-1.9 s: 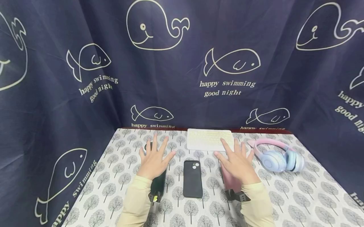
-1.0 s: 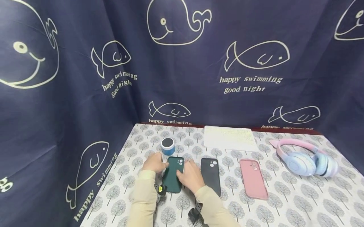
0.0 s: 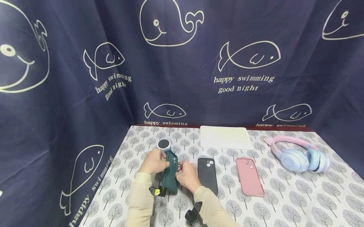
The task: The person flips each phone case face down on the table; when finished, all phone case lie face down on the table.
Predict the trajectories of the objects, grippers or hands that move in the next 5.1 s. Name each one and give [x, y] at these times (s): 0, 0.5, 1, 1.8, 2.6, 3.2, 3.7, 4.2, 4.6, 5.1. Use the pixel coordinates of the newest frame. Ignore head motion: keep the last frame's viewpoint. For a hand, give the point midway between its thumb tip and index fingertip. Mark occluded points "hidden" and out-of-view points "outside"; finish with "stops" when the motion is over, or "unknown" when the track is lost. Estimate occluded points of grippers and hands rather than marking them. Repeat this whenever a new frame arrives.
dark green phone case: [171, 172] [173, 174] [174, 174] [176, 165] [174, 172] stops
left hand: [169, 162] [176, 164] [176, 163] [175, 157] [172, 166] [174, 151] [192, 151] [201, 166] [203, 171] [202, 160]
right hand: [181, 171] [182, 177] [181, 168] [183, 159] [182, 169] [186, 160] [221, 153] [218, 166] [218, 169] [218, 164]

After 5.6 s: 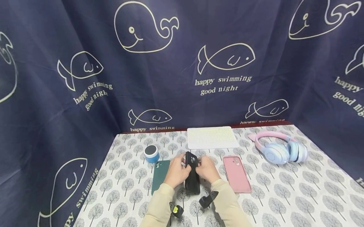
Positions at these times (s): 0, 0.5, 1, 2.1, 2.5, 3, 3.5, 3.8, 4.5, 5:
left hand: [190, 160] [195, 160] [195, 160] [190, 165] [191, 159] [193, 165] [195, 169] [194, 169] [195, 172] [205, 155]
right hand: [202, 165] [198, 167] [197, 167] [198, 161] [200, 155] [205, 164] [206, 169] [205, 169] [205, 169] [228, 149]

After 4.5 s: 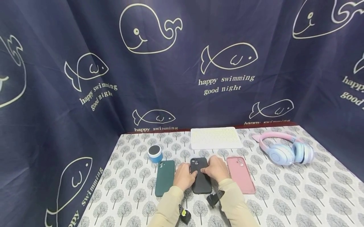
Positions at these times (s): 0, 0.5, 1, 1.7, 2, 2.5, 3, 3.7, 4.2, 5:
pink phone case: [241, 175] [241, 175] [241, 174] [240, 174] [238, 170] [233, 169] [233, 169] [232, 168] [230, 162] [235, 166]
left hand: [198, 172] [208, 155] [237, 175] [235, 177] [232, 168] [233, 165] [235, 165] [232, 168] stops
right hand: [209, 170] [232, 150] [252, 164] [251, 169] [248, 166] [240, 170] [241, 170] [235, 162] [235, 152] [244, 160]

